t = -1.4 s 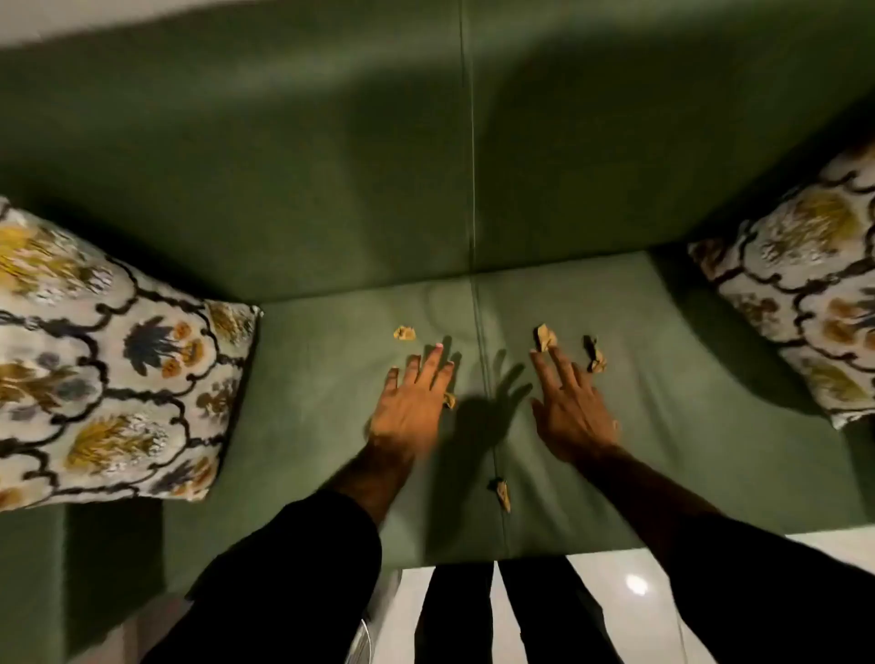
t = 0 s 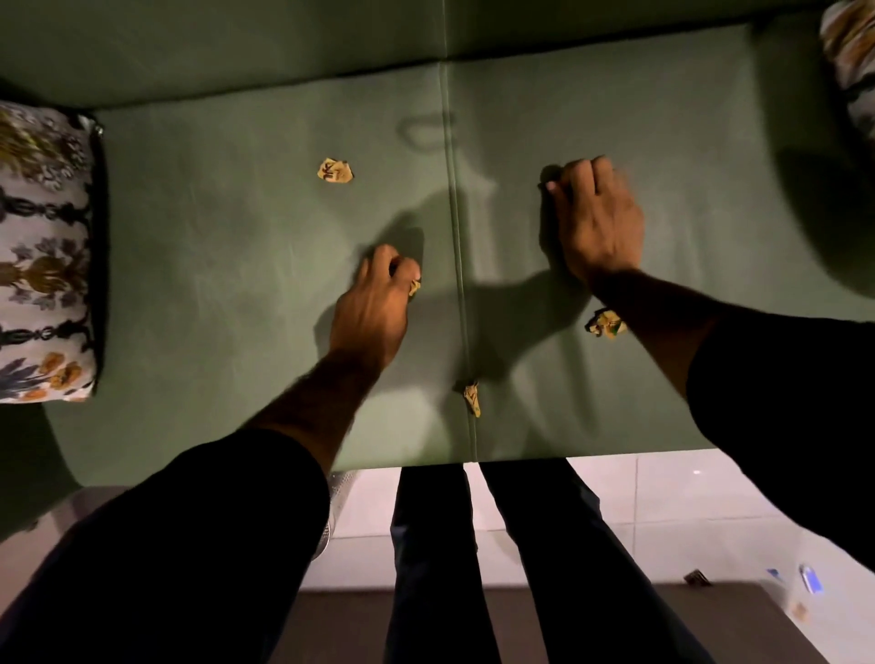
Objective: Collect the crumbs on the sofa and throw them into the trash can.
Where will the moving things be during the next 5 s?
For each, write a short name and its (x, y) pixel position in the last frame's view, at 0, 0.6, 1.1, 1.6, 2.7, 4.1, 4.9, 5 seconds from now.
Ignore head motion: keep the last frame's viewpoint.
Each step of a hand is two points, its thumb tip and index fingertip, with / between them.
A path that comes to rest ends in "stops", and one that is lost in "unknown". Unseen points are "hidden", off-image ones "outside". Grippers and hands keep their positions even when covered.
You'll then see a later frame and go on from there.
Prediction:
left hand: (395, 295)/(405, 277) (347, 403)/(353, 396) (242, 582)/(251, 569) (269, 575)/(242, 551) (475, 372)/(464, 370) (375, 361)/(367, 386) (246, 556)/(262, 538) (242, 561)/(254, 546)
right hand: (558, 181)/(574, 186) (379, 364)/(386, 377) (288, 528)/(295, 517) (288, 535)/(301, 515) (581, 329)/(590, 306) (468, 423)/(454, 414) (297, 534)/(289, 508) (301, 532)/(284, 509)

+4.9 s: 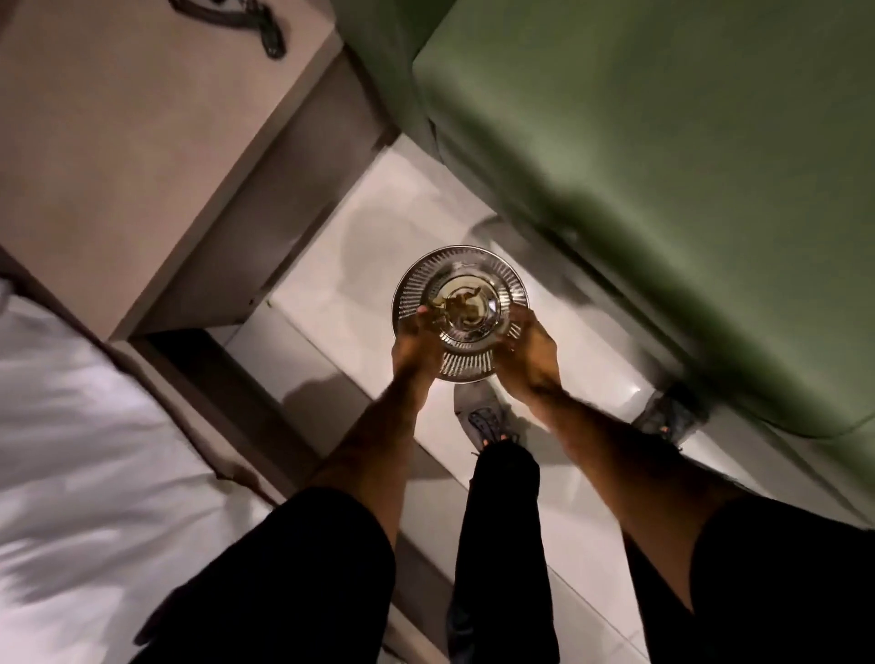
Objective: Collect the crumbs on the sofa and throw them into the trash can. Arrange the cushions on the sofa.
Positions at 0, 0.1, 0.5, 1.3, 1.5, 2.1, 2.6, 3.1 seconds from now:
left hand: (420, 309)/(429, 311) (415, 309)/(418, 310) outside outside outside outside outside outside
right hand: (496, 339)/(503, 309) (514, 339)/(511, 303) outside outside outside outside outside outside

